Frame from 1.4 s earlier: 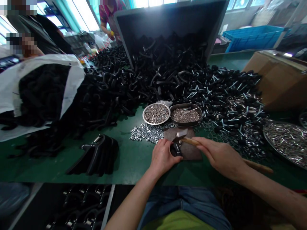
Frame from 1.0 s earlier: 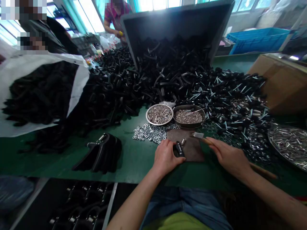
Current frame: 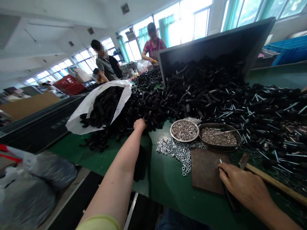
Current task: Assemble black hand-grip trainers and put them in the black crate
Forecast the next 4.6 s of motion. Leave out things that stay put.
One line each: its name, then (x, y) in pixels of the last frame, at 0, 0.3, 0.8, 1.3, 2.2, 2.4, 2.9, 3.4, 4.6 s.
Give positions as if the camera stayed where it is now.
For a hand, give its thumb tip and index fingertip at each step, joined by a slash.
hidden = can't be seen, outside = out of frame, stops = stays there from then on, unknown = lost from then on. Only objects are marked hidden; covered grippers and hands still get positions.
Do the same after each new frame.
black grip handle with spring: (229, 192) (225, 187) (221, 197) (221, 210) (220, 209) (215, 194) (210, 192) stops
black hooked grip handle: hidden (159, 126) (199, 176) (199, 188) (201, 191) (198, 180) (194, 178) (194, 178) (195, 174)
left hand: (149, 120)/(145, 119) (168, 127)/(165, 127) (235, 202)/(216, 173) (225, 192)/(214, 177) (222, 206)/(208, 168) (209, 172)/(203, 156) (178, 132)/(177, 131) (176, 129)/(176, 129) (206, 175)/(206, 175)
right hand: (222, 169)/(219, 168) (221, 166)/(217, 168) (228, 181)/(221, 181) (228, 188)/(219, 186) (210, 179)/(211, 182) (208, 167)/(214, 170) (181, 130)/(182, 126) (198, 135)/(193, 132) (215, 164)/(211, 158)

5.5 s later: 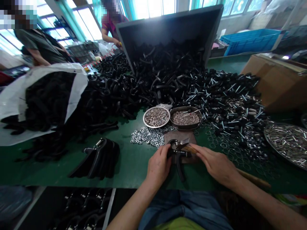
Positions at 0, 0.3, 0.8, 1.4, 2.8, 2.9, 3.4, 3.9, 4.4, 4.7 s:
wooden-handled hammer: (218, 162) (249, 155) (251, 153) (251, 153) (251, 153) (251, 153) (247, 153) (228, 141) (219, 153) (230, 141)
black grip handle with spring: (179, 164) (177, 156) (171, 154) (172, 152) (171, 155) stops
black hooked grip handle: (168, 153) (169, 151) (185, 155) (184, 156) (185, 158) stops
left hand: (168, 158)/(172, 146) (173, 155)/(175, 148) (186, 164)/(184, 153) (188, 122)/(186, 120) (178, 136)/(177, 137) (180, 142)/(178, 143) (181, 146)/(180, 146) stops
right hand: (199, 155)/(190, 145) (218, 145)/(214, 138) (193, 117)/(193, 119) (194, 114)/(192, 114) (182, 136)/(181, 136) (182, 136)/(180, 136) (219, 144)/(222, 141) (213, 134)/(205, 124) (199, 141)/(193, 131) (211, 134)/(203, 121)

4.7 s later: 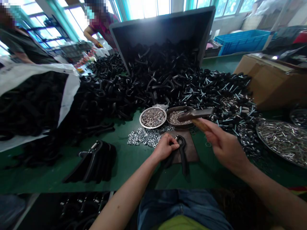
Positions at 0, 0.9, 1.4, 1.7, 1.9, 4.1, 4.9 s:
wooden-handled hammer: (221, 141) (218, 154) (220, 161) (217, 161) (229, 157) hidden hidden
black grip handle with spring: (169, 158) (171, 158) (171, 154) (171, 153) (163, 151) hidden hidden
black hooked grip handle: (184, 158) (183, 155) (184, 157) (184, 156) (176, 153) hidden hidden
stack of black hand-grip trainers: (96, 163) (96, 163) (96, 163) (96, 163) (96, 163) (109, 166) outside
left hand: (178, 146)/(177, 146) (177, 148)/(174, 143) (174, 156)/(170, 157) (174, 155)/(170, 155) (164, 152)/(161, 151) (118, 176)/(124, 166) outside
right hand: (205, 134)/(198, 121) (203, 144)/(195, 135) (202, 152)/(192, 139) (199, 151)/(192, 141) (209, 148)/(205, 136) (100, 192)/(112, 148) (89, 224)/(80, 193)

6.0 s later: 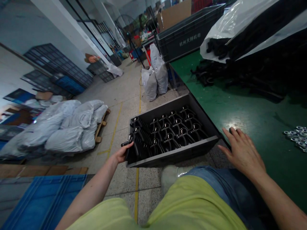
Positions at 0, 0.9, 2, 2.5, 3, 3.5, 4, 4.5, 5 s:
black grip handle: hidden hidden hidden hidden outside outside (301, 121) outside outside
left hand: (134, 144)/(138, 148) (151, 142)/(145, 133) (176, 122)/(174, 124) outside outside outside outside (304, 143)/outside outside
right hand: (220, 144)/(225, 129) (221, 144)/(223, 131) (227, 147)/(225, 133) outside unknown

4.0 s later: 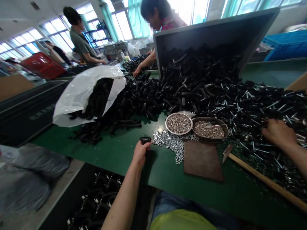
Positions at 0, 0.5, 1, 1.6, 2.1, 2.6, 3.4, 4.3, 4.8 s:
black grip handle: (145, 141) (158, 144) (180, 166) (184, 166) (195, 173) (196, 174) (195, 170) (192, 168) (193, 171)
small metal spring: hidden (227, 146) (196, 164) (198, 161) (202, 160) (201, 161) (200, 155) (193, 152) (191, 154)
adjusting screw with black knob: hidden hidden hidden hidden hidden hidden hidden (236, 135) (204, 166)
left hand: (152, 141)/(152, 140) (156, 146)/(159, 143) (192, 164)/(187, 157) (194, 166)/(192, 161) (206, 173)/(201, 169) (210, 178)/(203, 177) (193, 152)/(203, 166) (188, 150)/(196, 162) (193, 158)/(194, 161)
right hand: (265, 128)/(267, 125) (228, 148)/(228, 144) (201, 169)/(200, 167) (200, 162)/(199, 157) (203, 162)/(196, 158) (205, 157)/(202, 151) (204, 159)/(203, 162) (236, 137)/(236, 134) (206, 170)/(201, 167)

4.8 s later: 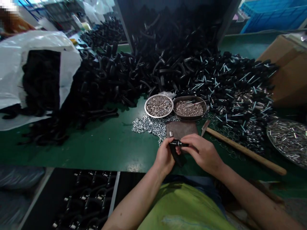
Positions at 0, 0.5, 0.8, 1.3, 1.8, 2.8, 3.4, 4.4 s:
black grip handle: (174, 150) (170, 148) (171, 148) (172, 145) (173, 141) (178, 143) (178, 143) (175, 137)
small metal spring: (171, 135) (166, 135) (167, 134) (168, 131) (175, 133) (182, 133) hidden (181, 132)
left hand: (173, 138)/(175, 141) (169, 139)/(169, 142) (170, 138)/(172, 144) (172, 137)/(173, 137) (180, 147)/(170, 138) (182, 152)/(177, 137) (181, 150)/(177, 139) (184, 139)/(176, 131)
right hand: (185, 147)/(180, 146) (178, 145)/(174, 137) (180, 142)/(176, 139) (178, 141)/(176, 137) (168, 116)/(167, 118) (159, 104)/(159, 105) (179, 136)/(179, 137) (194, 107)/(192, 108)

